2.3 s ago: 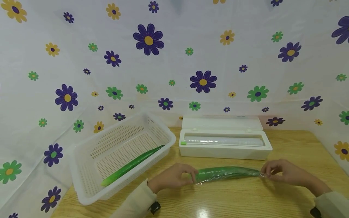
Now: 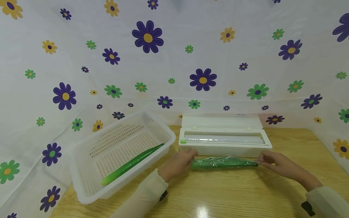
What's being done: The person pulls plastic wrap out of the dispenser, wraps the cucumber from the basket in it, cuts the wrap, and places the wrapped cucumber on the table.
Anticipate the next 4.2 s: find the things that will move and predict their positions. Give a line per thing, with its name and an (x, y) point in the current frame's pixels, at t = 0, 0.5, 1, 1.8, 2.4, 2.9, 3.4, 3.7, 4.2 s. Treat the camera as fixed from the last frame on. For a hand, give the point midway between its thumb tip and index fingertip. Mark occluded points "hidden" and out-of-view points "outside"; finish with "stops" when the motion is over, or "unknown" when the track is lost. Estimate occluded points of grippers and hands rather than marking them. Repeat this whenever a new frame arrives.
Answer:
left hand: (189, 155) (188, 151) (194, 157) (194, 158) (192, 164) stops

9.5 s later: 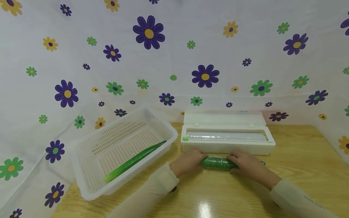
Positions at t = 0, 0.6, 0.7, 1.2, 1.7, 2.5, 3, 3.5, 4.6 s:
green cucumber: (225, 163) (226, 164) (227, 163) (226, 164) (226, 164) (226, 163) (226, 163) (226, 163) (236, 163)
clear plastic wrap sheet: (224, 163) (226, 163) (226, 163) (226, 163) (226, 163) (226, 163) (226, 163) (226, 163) (236, 163)
left hand: (199, 159) (209, 157) (210, 157) (202, 158) (189, 156) (183, 155) (183, 154) (192, 156) (200, 158)
right hand: (220, 160) (219, 160) (220, 160) (232, 162) (231, 161) (231, 162) (231, 164) (231, 161) (256, 159)

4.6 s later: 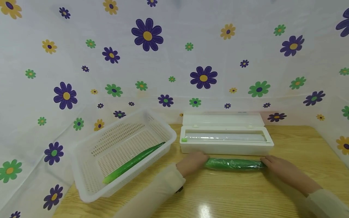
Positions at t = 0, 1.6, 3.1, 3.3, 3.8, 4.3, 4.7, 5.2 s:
green cucumber: (234, 164) (301, 164) (304, 167) (302, 168) (299, 170) (289, 169) stops
clear plastic wrap sheet: (234, 163) (301, 164) (304, 167) (302, 168) (299, 170) (289, 169) stops
left hand: (199, 159) (251, 160) (259, 165) (258, 165) (245, 163) (217, 152) (194, 136) (188, 136)
right hand: (255, 159) (313, 163) unknown

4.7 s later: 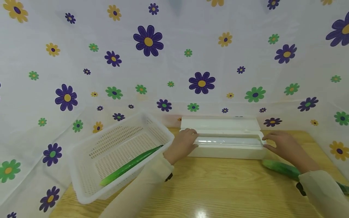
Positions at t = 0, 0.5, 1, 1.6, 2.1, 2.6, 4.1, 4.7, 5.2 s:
clear plastic wrap sheet: (226, 141) (224, 142) (225, 141) (227, 140) (226, 139) (224, 138) (224, 134) (225, 132) (224, 131)
left hand: (192, 139) (187, 139) (191, 138) (201, 138) (193, 138) (183, 135) (181, 128) (180, 124) (179, 120)
right hand: (252, 142) (244, 142) (246, 138) (247, 135) (247, 135) (246, 136) (249, 131) (253, 127) (255, 124)

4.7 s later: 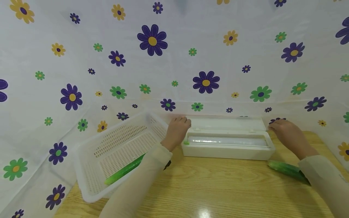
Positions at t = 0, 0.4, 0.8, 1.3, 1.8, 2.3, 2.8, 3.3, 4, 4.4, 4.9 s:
clear plastic wrap sheet: (229, 132) (229, 131) (228, 131) (228, 131) (228, 131) (228, 131) (229, 129) (230, 127) (232, 125) (233, 126) (235, 128)
left hand: (184, 124) (182, 120) (181, 120) (181, 120) (180, 121) (180, 121) (179, 118) (179, 116) (179, 114) (178, 117) (177, 119)
right hand: (258, 127) (260, 124) (260, 125) (261, 126) (263, 126) (263, 122) (265, 119) (268, 117) (273, 113) (276, 114) (283, 119)

